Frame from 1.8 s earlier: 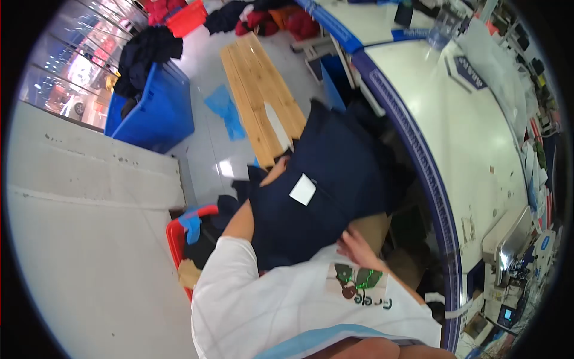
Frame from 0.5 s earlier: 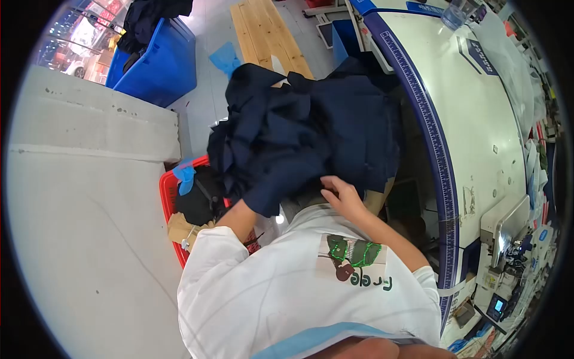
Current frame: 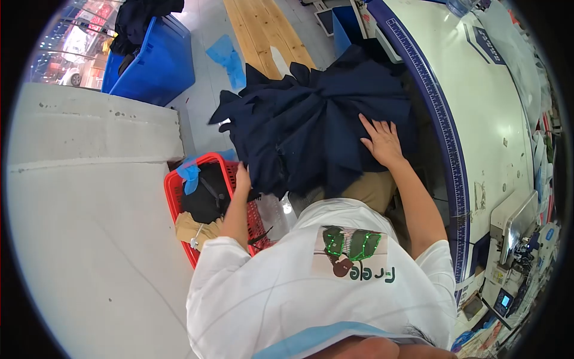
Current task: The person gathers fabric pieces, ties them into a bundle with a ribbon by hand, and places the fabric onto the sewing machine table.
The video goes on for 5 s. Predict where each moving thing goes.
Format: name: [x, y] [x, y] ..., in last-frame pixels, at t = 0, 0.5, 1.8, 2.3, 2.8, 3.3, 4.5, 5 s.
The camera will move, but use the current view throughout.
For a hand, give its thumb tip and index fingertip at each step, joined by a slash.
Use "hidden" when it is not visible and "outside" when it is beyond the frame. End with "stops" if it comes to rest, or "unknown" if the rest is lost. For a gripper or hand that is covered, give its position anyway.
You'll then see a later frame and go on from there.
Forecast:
bundle of navy fabric pieces: [314, 126] [313, 121] [316, 120] [316, 120] [316, 120] [316, 120] [326, 118] [321, 122]
narrow navy fabric strip: hidden hidden [318, 146] [336, 177] [324, 160] [294, 141] [280, 129] [280, 129]
left hand: [247, 165]/[243, 162] [350, 131]/[335, 114] [329, 156]/[317, 162] [341, 191]/[322, 186] [319, 144]/[324, 150] [269, 117]/[263, 106] [335, 145]/[337, 122] [340, 164]/[345, 154]
right hand: [364, 139]/[363, 116] [346, 200]/[350, 196] unknown

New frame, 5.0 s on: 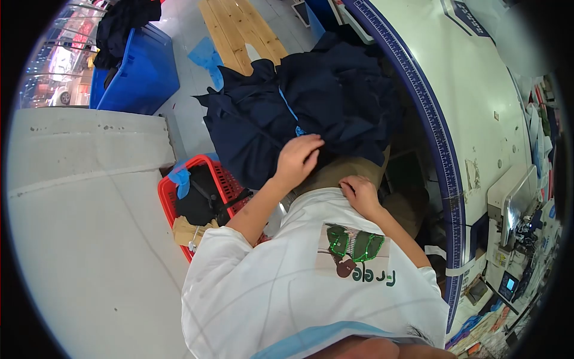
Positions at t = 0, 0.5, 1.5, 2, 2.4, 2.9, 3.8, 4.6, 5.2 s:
bundle of navy fabric pieces: [296, 112] [293, 111] [293, 111] [293, 111] [293, 111] [299, 115] [292, 106] [293, 109] [320, 92]
blue ribbon: [297, 126] [296, 127] [298, 129] [305, 140] [307, 136] [242, 87] [307, 147] [306, 131] hidden
left hand: [316, 153]/[319, 142] [296, 130]/[291, 119] [289, 123]/[288, 123] [297, 146]/[297, 135] [298, 131]/[293, 120] [227, 79]/[240, 78] [303, 118]/[299, 96] [304, 153]/[303, 144] [288, 145]/[283, 122]
right hand: [345, 186]/[344, 183] [324, 178]/[322, 173] [323, 173]/[319, 159] [309, 148]/[316, 134] [310, 147]/[310, 137] [331, 164]/[330, 154] [301, 138]/[293, 120] [303, 103]/[294, 94] [392, 106]/[370, 61]

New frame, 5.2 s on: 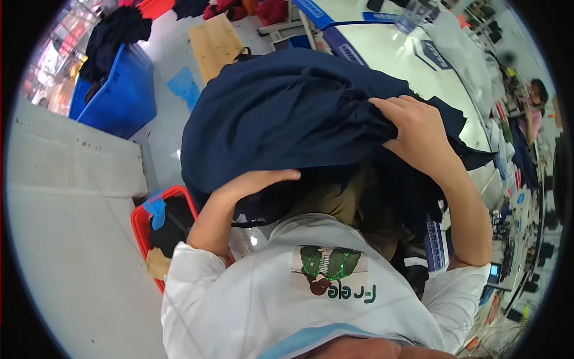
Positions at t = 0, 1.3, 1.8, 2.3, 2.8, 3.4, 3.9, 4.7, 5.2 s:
bundle of navy fabric pieces: [314, 126] [316, 141] [319, 130] [363, 195] [414, 326] [400, 349] [398, 343] [390, 331] [399, 319]
blue ribbon: hidden [325, 189] hidden hidden hidden [394, 327] [368, 334] hidden hidden
left hand: [293, 169]/[285, 150] [320, 172]/[326, 171] [325, 166]/[324, 158] [331, 211]/[339, 189] [409, 328]/[428, 320] [407, 340]/[417, 346] [423, 336]/[427, 333] [379, 291]/[385, 288] [372, 231]/[383, 220]
right hand: [382, 134]/[370, 102] [323, 177]/[347, 132] [333, 159]/[344, 135] [401, 232]/[407, 209] [384, 351]/[401, 347] [371, 335]/[372, 327] [368, 337]/[364, 336] [385, 355]/[381, 358] [382, 319]/[385, 325]

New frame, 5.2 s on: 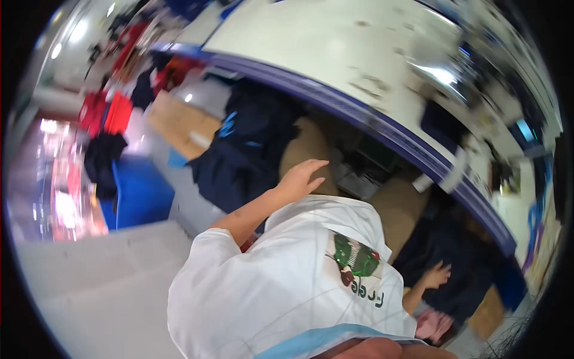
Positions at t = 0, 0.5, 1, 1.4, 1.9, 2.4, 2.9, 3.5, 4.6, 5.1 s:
bundle of long navy fabric pieces: [247, 148] [247, 148] [247, 148] [247, 148] [247, 148] [248, 151] [245, 150] [253, 151] [266, 151] [294, 164]
blue ribbon: [229, 126] [229, 126] [229, 126] [212, 120] [214, 134] [229, 135] [254, 162] [274, 169] [309, 181] [324, 206]
left hand: [321, 180]/[326, 163] [224, 145]/[211, 135] [206, 148]/[203, 145] [202, 117]/[205, 113] [206, 118]/[205, 114] [229, 135]/[225, 132] [253, 160]/[247, 154] [254, 153]/[247, 141] [297, 208]/[294, 188] [248, 169]/[254, 157]
right hand: [442, 261]/[450, 266] [398, 196]/[399, 192] [371, 203]/[371, 200] [378, 205]/[378, 202] [373, 198]/[373, 195] [359, 195]/[359, 192] [264, 168]/[262, 158] [300, 174]/[300, 167] [296, 177]/[296, 171] [306, 204]/[312, 184]

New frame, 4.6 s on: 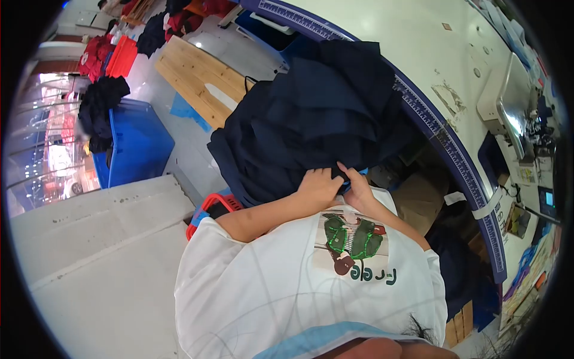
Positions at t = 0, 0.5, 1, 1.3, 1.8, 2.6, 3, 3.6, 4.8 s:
bundle of long navy fabric pieces: [305, 126] [341, 150] [453, 239] [447, 287] [439, 271] [445, 276] [452, 260] stops
blue ribbon: [357, 175] [377, 213] [439, 314] [479, 311] [460, 312] [468, 322] [470, 319] [499, 304] [481, 284]
left hand: [339, 202]/[339, 179] [285, 145]/[292, 131] [411, 176]/[403, 173] [461, 292]/[472, 268] [422, 271]/[428, 277] [430, 260]/[451, 254] [438, 243]/[455, 236] [388, 180]/[398, 162] [356, 163]/[363, 143]
right hand: [342, 167]/[340, 158] [356, 205]/[361, 180] [433, 298]/[442, 290] [444, 330]/[446, 326] [439, 304]/[439, 314] [445, 286]/[453, 283] [459, 323]/[458, 322] [509, 318]/[505, 317] [513, 290]/[512, 291]

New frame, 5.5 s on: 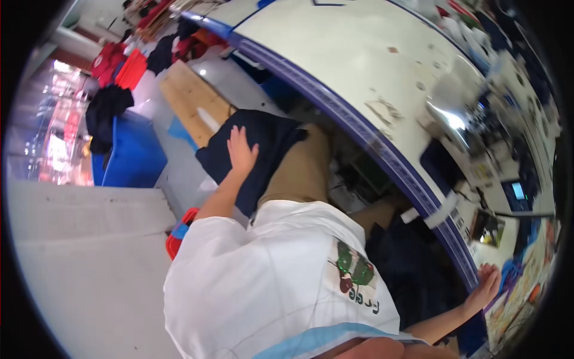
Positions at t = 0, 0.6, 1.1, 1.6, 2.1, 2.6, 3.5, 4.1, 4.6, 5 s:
flat stack of navy fabric panels: [253, 153] [252, 156] [253, 156] [245, 153] [212, 49] [360, 22] [369, 32] stops
flat stack of navy fabric panels: hidden hidden hidden hidden [233, 146] [233, 146] [243, 156] [243, 155] [213, 132] [211, 129]
left hand: [255, 145]/[242, 128] [222, 179]/[221, 185] [218, 175]/[221, 181] [222, 166]/[223, 166] outside [291, 3]/[296, 11] [227, 180]/[235, 186] [226, 183]/[226, 185] [187, 125]/[195, 123] [180, 120]/[185, 118]
right hand: [495, 273]/[494, 264] [371, 192]/[369, 187] [354, 185]/[353, 181] [355, 183]/[353, 179] [429, 174]/[428, 169] [428, 178]/[428, 174] [428, 175]/[428, 171] [427, 174]/[427, 171] [427, 180]/[428, 174] [425, 181]/[426, 175]

